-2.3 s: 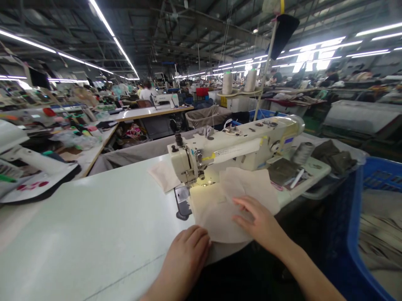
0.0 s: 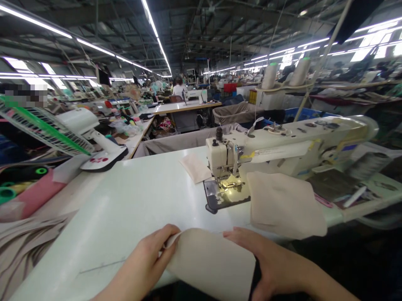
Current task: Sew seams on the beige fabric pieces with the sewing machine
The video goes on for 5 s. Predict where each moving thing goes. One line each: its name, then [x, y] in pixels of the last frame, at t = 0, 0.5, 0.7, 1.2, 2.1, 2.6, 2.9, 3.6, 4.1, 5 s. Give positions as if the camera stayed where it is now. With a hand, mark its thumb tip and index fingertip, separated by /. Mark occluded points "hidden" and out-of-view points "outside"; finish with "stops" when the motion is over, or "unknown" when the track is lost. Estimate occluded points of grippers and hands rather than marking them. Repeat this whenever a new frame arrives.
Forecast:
beige fabric piece: [212, 263] [213, 202] [212, 205] [206, 217] [205, 216] [204, 216] [205, 216] [206, 219] [207, 220] [211, 187]
left hand: [177, 239]/[183, 242] [176, 200]/[176, 198] [167, 224]/[177, 212] [185, 218]/[185, 227] [183, 216]/[179, 223] [183, 213]/[181, 220] [184, 213]/[181, 219] [179, 213]/[177, 218] [178, 214]/[179, 211] [213, 182]/[214, 175]
right hand: outside/[222, 243] [234, 203]/[230, 201] [255, 214]/[244, 208] [233, 217]/[228, 208] [229, 212]/[225, 213] [230, 210]/[225, 212] [229, 210]/[225, 212] [230, 210]/[228, 215] [230, 210]/[227, 214] [224, 209]/[220, 203]

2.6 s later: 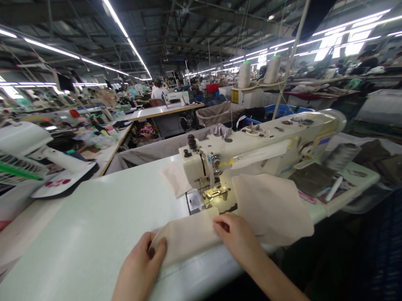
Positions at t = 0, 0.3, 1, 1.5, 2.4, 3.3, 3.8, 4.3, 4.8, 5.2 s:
beige fabric piece: [188, 237] [189, 236] [191, 240] [192, 240] [195, 199] [194, 196] [192, 192] [189, 183] [176, 204] [179, 227]
left hand: [163, 239]/[161, 246] [164, 238]/[162, 245] [159, 238]/[157, 245] [158, 239]/[159, 235] [198, 193]/[199, 184] [195, 189]/[198, 181] [205, 220]/[210, 216] [199, 207]/[206, 200] [202, 222]/[205, 218] [208, 237]/[216, 228]
right hand: [217, 224]/[212, 227] [217, 224]/[212, 227] [216, 225]/[215, 230] [216, 225]/[215, 229] [211, 223]/[206, 217] [208, 220]/[205, 215] [209, 220]/[204, 213] [209, 216]/[204, 209] [211, 220]/[205, 213] [215, 225]/[209, 224]

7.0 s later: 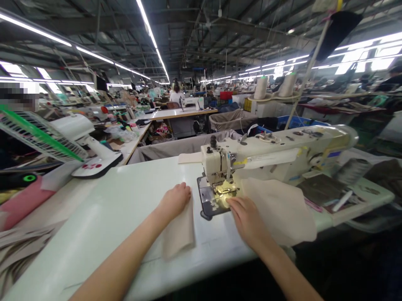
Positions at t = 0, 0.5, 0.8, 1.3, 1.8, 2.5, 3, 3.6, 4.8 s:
beige fabric piece: [180, 224] [195, 222] [192, 222] [192, 210] [190, 208] [191, 207] [191, 192] stops
left hand: [187, 196]/[189, 196] [178, 206]/[176, 208] [204, 217]/[210, 213] [212, 209]/[218, 203] [212, 208]/[219, 201] [217, 222]/[223, 221] [212, 201]/[216, 203] [210, 199]/[216, 196] [208, 199]/[214, 194]
right hand: [232, 208]/[223, 203] [235, 231]/[217, 232] [233, 234]/[221, 240] [228, 214]/[217, 218] [227, 213]/[216, 218] [229, 217]/[215, 218] [222, 201]/[212, 202] [226, 210]/[211, 206] [222, 209]/[212, 206]

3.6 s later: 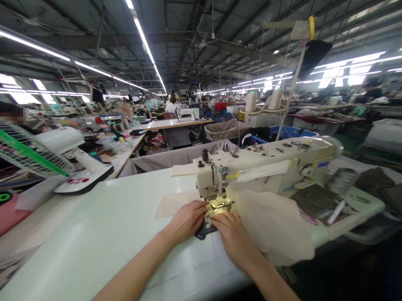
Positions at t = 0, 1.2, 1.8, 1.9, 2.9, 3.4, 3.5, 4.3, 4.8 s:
beige fabric piece: [185, 205] [184, 203] [210, 259] [211, 261] [207, 234] [186, 184] [184, 180] stops
beige fabric piece: [275, 226] [275, 226] [275, 226] [275, 226] [275, 226] [273, 221] [272, 222] [237, 234] [199, 262]
left hand: [205, 214]/[211, 211] [203, 214]/[209, 208] [206, 230]/[212, 228] [206, 234]/[213, 229] [204, 219]/[209, 214] [188, 214]/[192, 207] [193, 215]/[194, 214] [194, 264]/[208, 259] [153, 300]/[168, 292]
right hand: [221, 226]/[206, 222] [217, 225]/[206, 222] [217, 233]/[208, 230] [218, 234]/[209, 233] [216, 218]/[211, 218] [260, 251]/[253, 250] [261, 249]/[253, 249] [219, 273]/[207, 265] [238, 296]/[225, 238]

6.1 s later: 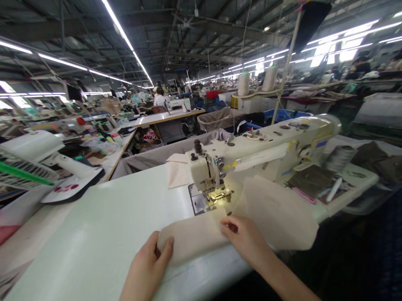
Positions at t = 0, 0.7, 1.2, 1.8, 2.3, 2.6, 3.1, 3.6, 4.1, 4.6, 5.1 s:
beige fabric piece: [193, 237] [195, 236] [196, 236] [201, 239] [203, 237] [201, 215] [200, 202] [200, 201] [197, 196] [194, 185] [194, 183]
left hand: [171, 238]/[165, 252] [173, 237]/[166, 250] [173, 235]/[167, 247] [167, 233]/[164, 243] [172, 239]/[178, 240] [193, 205]/[191, 198] [203, 193]/[207, 185] [203, 192]/[207, 185] [210, 219]/[213, 223] [205, 209]/[211, 208] [203, 208]/[210, 201]
right hand: [224, 227]/[219, 227] [225, 227]/[219, 227] [226, 224]/[221, 230] [224, 226]/[224, 229] [224, 225]/[222, 229] [218, 226]/[215, 226] [214, 224]/[211, 218] [212, 223]/[210, 218] [213, 223]/[209, 217] [210, 214]/[207, 208] [214, 219]/[210, 212]

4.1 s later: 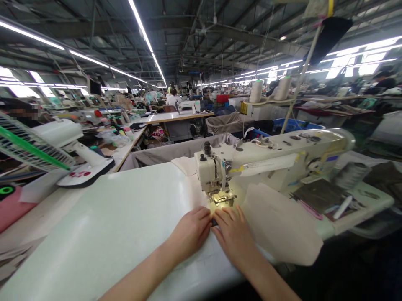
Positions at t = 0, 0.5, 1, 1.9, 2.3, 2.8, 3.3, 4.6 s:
beige fabric piece: [200, 196] [198, 185] [198, 183] [180, 206] [182, 225] [183, 228] [184, 224] [194, 188]
left hand: [211, 220]/[213, 224] [206, 209]/[213, 209] [205, 208]/[212, 202] [203, 210]/[209, 212] [211, 217]/[215, 216] [212, 218]/[216, 215] [214, 231]/[219, 230] [198, 204]/[209, 205]
right hand: [214, 225]/[210, 218] [211, 215]/[209, 209] [215, 221]/[211, 213] [214, 222]/[210, 215] [215, 224]/[212, 218] [216, 221]/[212, 219] [219, 224]/[213, 223] [219, 217]/[213, 211]

